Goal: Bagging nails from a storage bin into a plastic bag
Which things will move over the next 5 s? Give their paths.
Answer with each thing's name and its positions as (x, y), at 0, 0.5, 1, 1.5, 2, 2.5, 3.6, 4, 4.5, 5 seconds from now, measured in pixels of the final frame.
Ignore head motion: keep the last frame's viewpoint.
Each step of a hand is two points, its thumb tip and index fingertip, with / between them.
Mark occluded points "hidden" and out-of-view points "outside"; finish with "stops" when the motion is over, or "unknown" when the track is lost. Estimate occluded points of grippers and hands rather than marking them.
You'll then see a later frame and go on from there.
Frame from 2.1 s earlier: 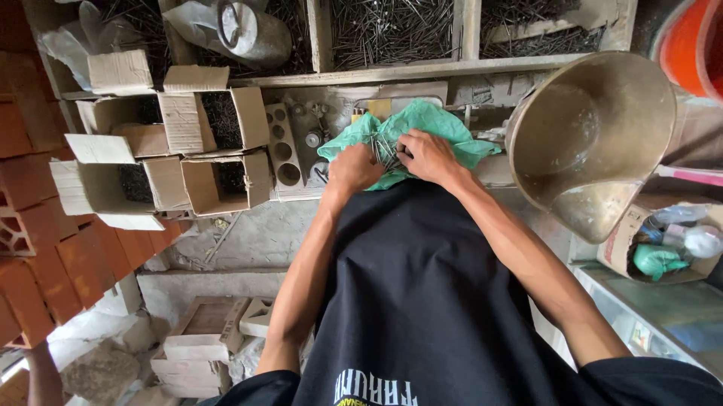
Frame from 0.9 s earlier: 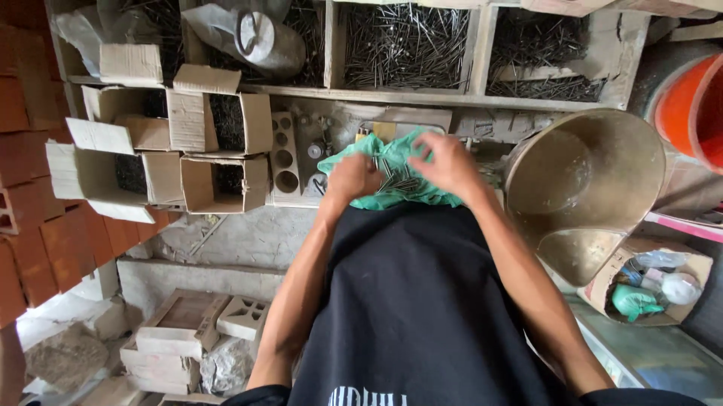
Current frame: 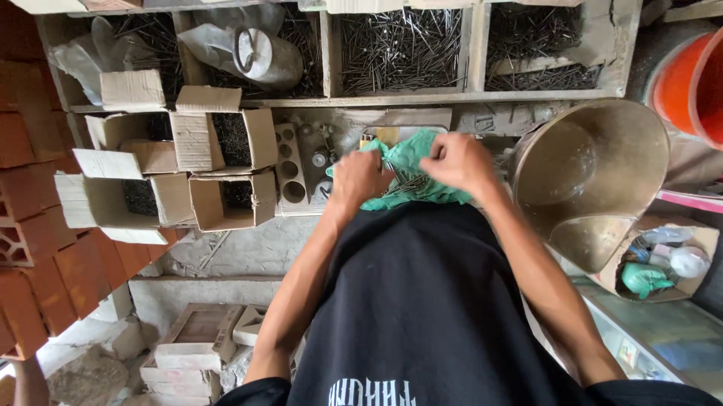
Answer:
left hand: (387, 172)/(377, 172) (403, 171)/(388, 174) (397, 176)/(386, 177) (390, 174)/(382, 180) (395, 178)/(392, 175) (391, 141)/(378, 134) (394, 143)/(390, 158) (389, 185)/(384, 188) (389, 189)/(382, 189) (401, 157)/(394, 160)
right hand: (425, 167)/(433, 165) (416, 187)/(414, 173) (414, 188)/(416, 182) (410, 186)/(420, 183) (418, 175)/(423, 174) (419, 174)/(419, 169) (438, 105)/(464, 63) (418, 189)/(419, 170) (419, 187)/(421, 178) (419, 185)/(423, 177)

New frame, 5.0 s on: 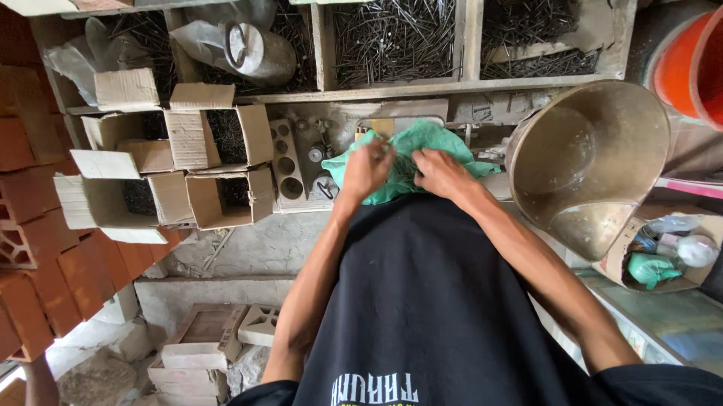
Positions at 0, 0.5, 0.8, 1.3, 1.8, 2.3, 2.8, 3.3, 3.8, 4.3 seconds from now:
left hand: (397, 148)/(390, 151) (379, 171)/(384, 170) (388, 173)/(384, 172) (387, 176)/(366, 170) (366, 145)/(384, 151) (391, 192)/(397, 166) (392, 184)/(397, 179) (394, 182)/(395, 176) (384, 84)/(393, 90) (385, 31)/(367, 4)
right hand: (417, 177)/(420, 168) (421, 76)/(421, 67) (416, 91)/(420, 84) (406, 187)/(398, 182) (413, 168)/(410, 149) (414, 206)/(417, 197) (423, 193)/(420, 170) (415, 196)/(416, 173) (402, 191)/(403, 178) (409, 184)/(405, 186)

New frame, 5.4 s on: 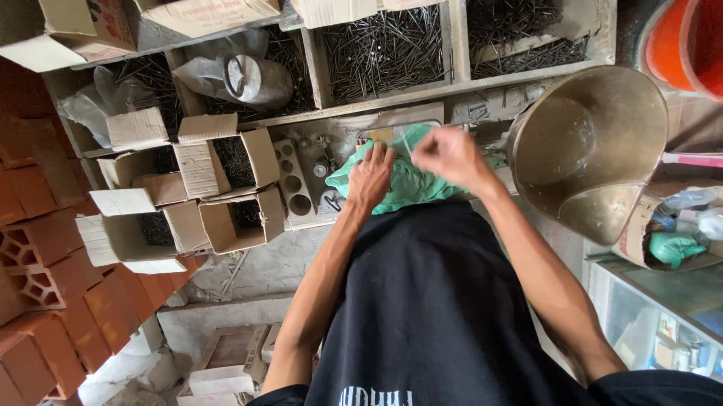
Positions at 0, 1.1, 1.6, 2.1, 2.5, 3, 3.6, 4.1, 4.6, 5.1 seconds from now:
left hand: (386, 162)/(389, 158) (386, 179)/(386, 174) (378, 180)/(380, 176) (378, 179)/(382, 176) (381, 180)/(381, 174) (387, 179)/(382, 183) (391, 174)/(385, 165) (376, 161)/(378, 163) (394, 185)/(389, 179) (373, 132)/(363, 123)
right hand: (410, 158)/(414, 155) (395, 182)/(400, 177) (383, 185)/(398, 183) (389, 186)/(397, 177) (387, 187)/(394, 181) (382, 190)/(385, 185) (391, 190)/(391, 188) (396, 183)/(401, 181) (399, 185)/(398, 186) (410, 162)/(412, 163)

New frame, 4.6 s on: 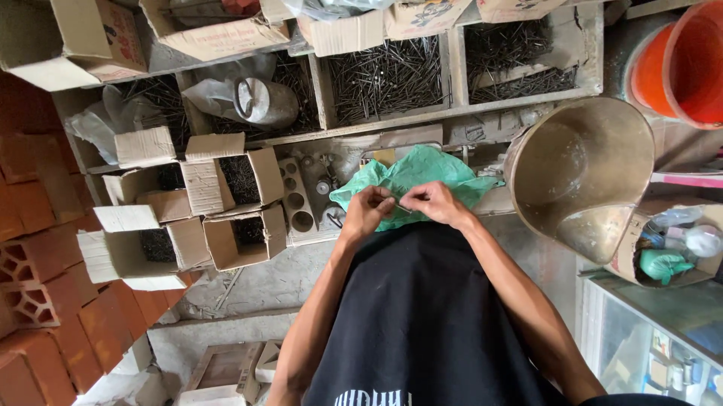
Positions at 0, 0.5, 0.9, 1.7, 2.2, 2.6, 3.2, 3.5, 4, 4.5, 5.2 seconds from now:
left hand: (397, 203)/(392, 196) (380, 152)/(369, 143) (395, 204)/(388, 197) (378, 109)/(357, 70) (373, 108)/(361, 72) (379, 99)/(363, 76) (364, 51)/(339, 64) (370, 51)/(356, 67) (377, 63)/(362, 45) (372, 61)/(371, 83) (367, 49)/(354, 73)
right hand: (402, 202)/(402, 203) (413, 181)/(415, 181) (422, 141)/(425, 143) (367, 82)/(393, 48) (365, 95)/(393, 59) (375, 90)/(395, 59) (373, 78)/(391, 56) (378, 76)/(386, 59) (374, 81)/(376, 63) (372, 62)/(373, 65) (387, 64)/(379, 71)

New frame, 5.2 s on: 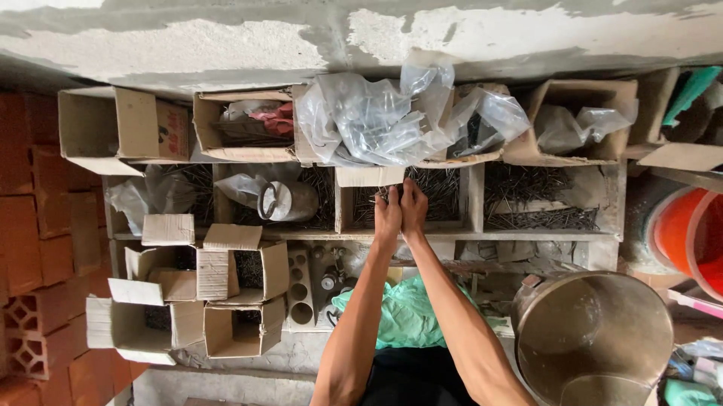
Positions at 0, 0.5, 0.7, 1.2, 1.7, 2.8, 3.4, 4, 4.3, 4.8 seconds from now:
handful of nails: (395, 196) (396, 204) (397, 206) (403, 213) (410, 284) (391, 311) (393, 316) (389, 330) (384, 327) (380, 343)
left hand: (387, 177)/(373, 188) (387, 184)/(375, 193) (389, 183)/(378, 192) (388, 200)/(382, 207) (385, 266)/(382, 266) (380, 290)/(385, 290) (384, 295)/(385, 295) (378, 313)/(378, 309) (372, 314)/(375, 308) (372, 323)/(378, 311)
right hand: (406, 183)/(398, 184) (406, 187)/(397, 196) (406, 187)/(399, 199) (416, 196)/(405, 204) (425, 271)/(415, 278) (396, 294)/(399, 292) (397, 295)/(399, 290) (397, 295)/(391, 288) (392, 300)/(382, 286) (378, 321)/(369, 311)

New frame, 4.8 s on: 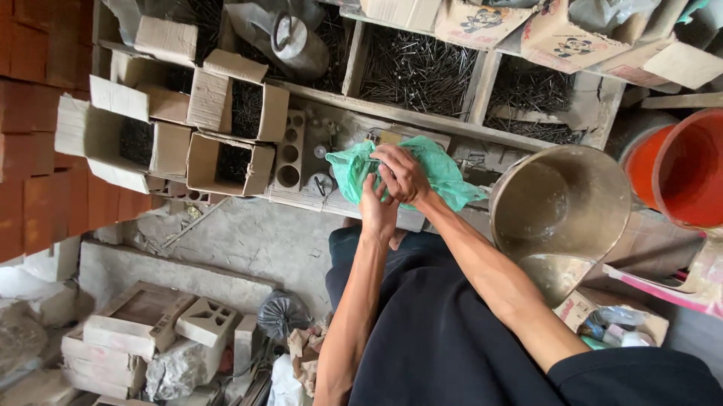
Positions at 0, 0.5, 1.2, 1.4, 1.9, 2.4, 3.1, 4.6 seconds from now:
handful of nails: (382, 171) (392, 165) (406, 156) stops
left hand: (370, 173)/(373, 175) (369, 154)/(371, 144) (382, 144)/(388, 135) (381, 145)/(383, 140) (385, 134)/(377, 140) (386, 148)/(390, 158) (388, 168)/(384, 160) (383, 155)/(385, 159)
right hand: (379, 166)/(371, 156) (409, 148)/(402, 134) (402, 153)/(401, 143) (400, 153)/(401, 146) (420, 156)/(418, 151) (436, 157)/(435, 150) (421, 164)/(417, 150) (421, 166)/(424, 161)

